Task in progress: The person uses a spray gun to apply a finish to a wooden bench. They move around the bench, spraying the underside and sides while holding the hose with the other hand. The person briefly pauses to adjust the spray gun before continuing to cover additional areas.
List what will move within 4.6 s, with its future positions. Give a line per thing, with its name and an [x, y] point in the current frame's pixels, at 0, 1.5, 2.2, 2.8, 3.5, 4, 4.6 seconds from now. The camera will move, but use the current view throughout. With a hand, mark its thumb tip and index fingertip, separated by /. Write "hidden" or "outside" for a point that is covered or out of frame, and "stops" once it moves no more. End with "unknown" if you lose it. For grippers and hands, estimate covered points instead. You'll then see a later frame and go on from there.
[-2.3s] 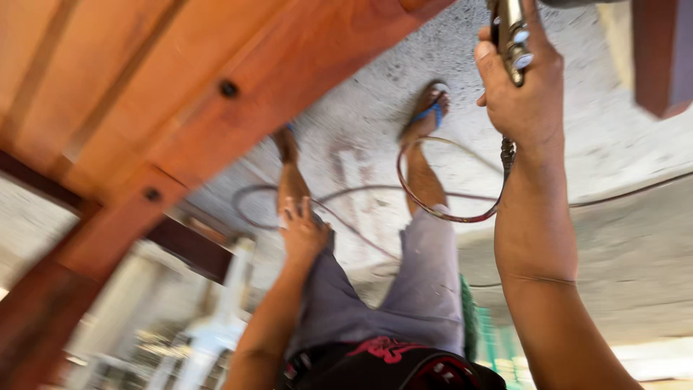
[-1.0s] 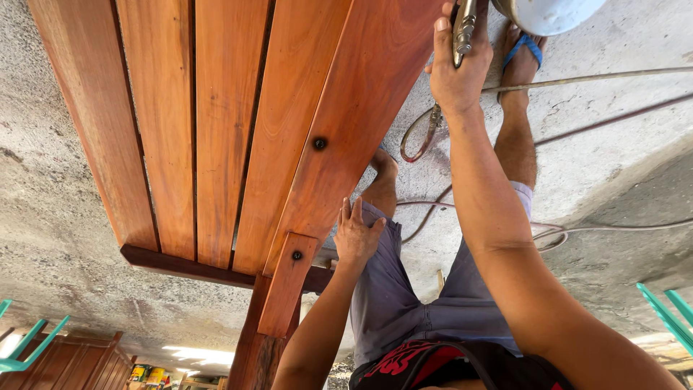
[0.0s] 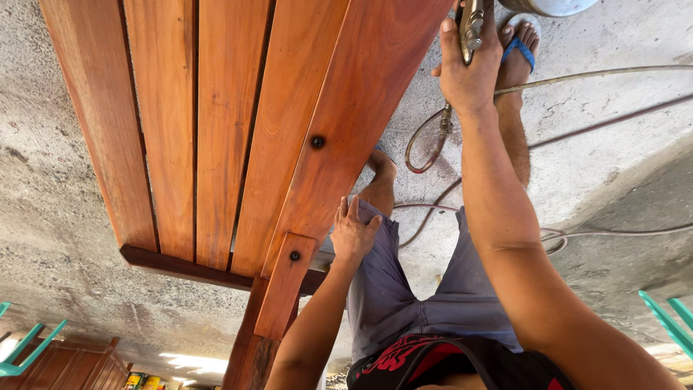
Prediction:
metal spray gun with paint cup: [473, 24] outside outside outside outside outside hidden
left hand: [380, 219]/[354, 194] outside outside outside outside outside unknown
right hand: [445, 9]/outside outside outside outside outside outside outside

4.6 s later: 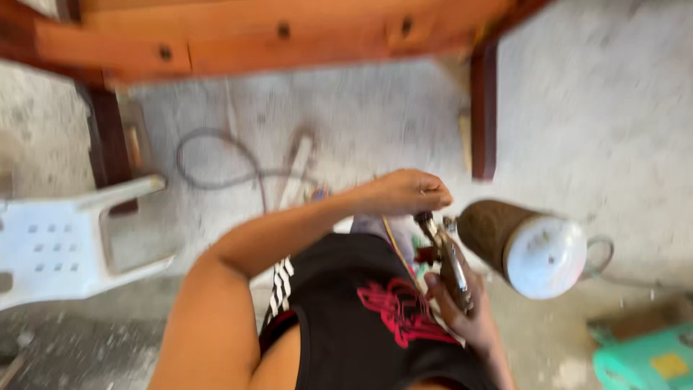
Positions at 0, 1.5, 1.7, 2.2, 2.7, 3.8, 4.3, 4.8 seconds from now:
metal spray gun with paint cup: [466, 247] outside outside outside [659, 123] hidden hidden hidden
long air hose: [260, 174] [260, 174] [260, 174] [260, 174] [430, 230] [337, 134] [342, 124] [335, 130]
left hand: [456, 207]/[456, 208] outside outside outside [416, 234]/[436, 239] [352, 118]/[352, 111] [358, 109]/[355, 105] [347, 116]/[344, 113]
right hand: [434, 269]/[446, 230] outside outside outside [609, 112]/[612, 119] unknown

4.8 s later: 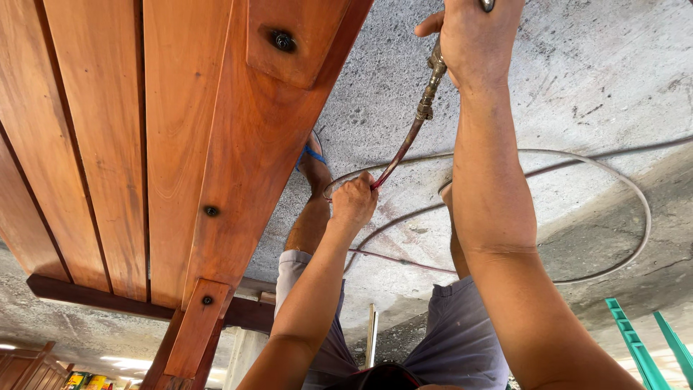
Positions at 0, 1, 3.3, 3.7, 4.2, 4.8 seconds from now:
metal spray gun with paint cup: hidden [487, 9] [493, 149] [345, 77] [357, 27] [522, 92]
long air hose: [379, 182] [379, 186] [341, 220] stops

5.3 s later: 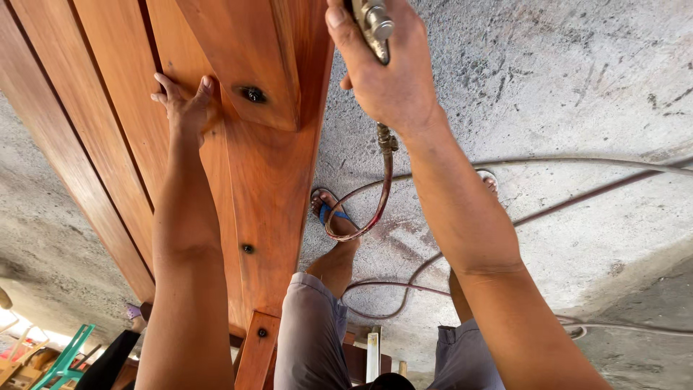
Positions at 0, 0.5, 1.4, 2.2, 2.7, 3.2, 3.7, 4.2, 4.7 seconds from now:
metal spray gun with paint cup: [372, 22] [357, 2] [402, 18] [581, 333] hidden hidden outside [81, 109] [165, 37]
long air hose: [357, 233] [357, 233] [357, 233] [357, 233] [357, 233] [326, 291] [190, 191] stops
left hand: [221, 58]/[144, 52] [219, 62]/[147, 57] [220, 62]/[148, 58] [169, 116]/[125, 94] outside/[346, 341] [265, 341]/[262, 330] [88, 136]/[100, 108] outside outside
right hand: [339, 10]/[341, 15] [318, 0]/outside [361, 21]/outside [504, 297]/[526, 254] unknown

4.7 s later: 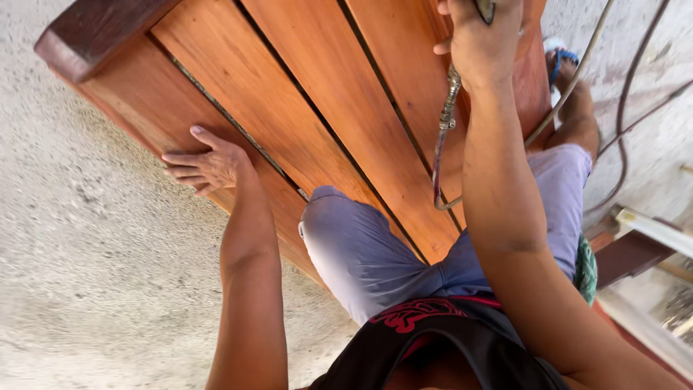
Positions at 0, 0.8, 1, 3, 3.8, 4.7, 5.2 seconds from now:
metal spray gun with paint cup: [484, 11] [480, 7] [479, 8] [477, 21] [464, 19] [479, 50] [482, 47]
right hand: outside outside outside outside [434, 2]/outside [457, 34]/[452, 43] [455, 24]/[452, 29]

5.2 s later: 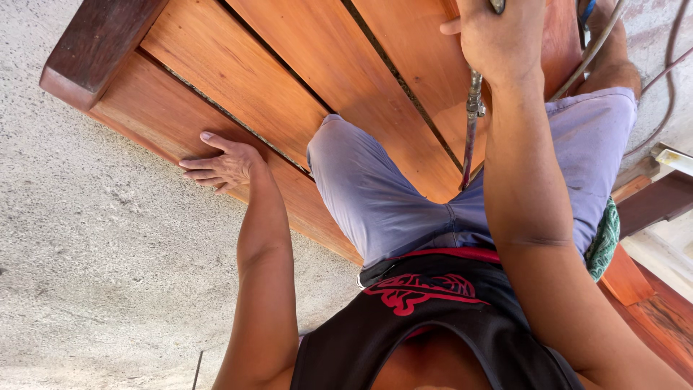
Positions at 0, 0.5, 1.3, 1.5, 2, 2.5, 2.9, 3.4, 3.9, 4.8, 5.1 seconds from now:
metal spray gun with paint cup: [497, 7] [550, 6] outside hidden outside outside hidden hidden hidden hidden hidden
long air hose: [467, 168] [467, 168] [467, 168] [538, 128] [609, 106] [664, 97] outside outside stops
left hand: [175, 111]/[145, 158] [176, 116]/[145, 162] [556, 162]/[499, 65] [652, 125]/[624, 129] outside outside outside outside outside unknown
right hand: outside [505, 1]/outside outside outside outside outside unknown

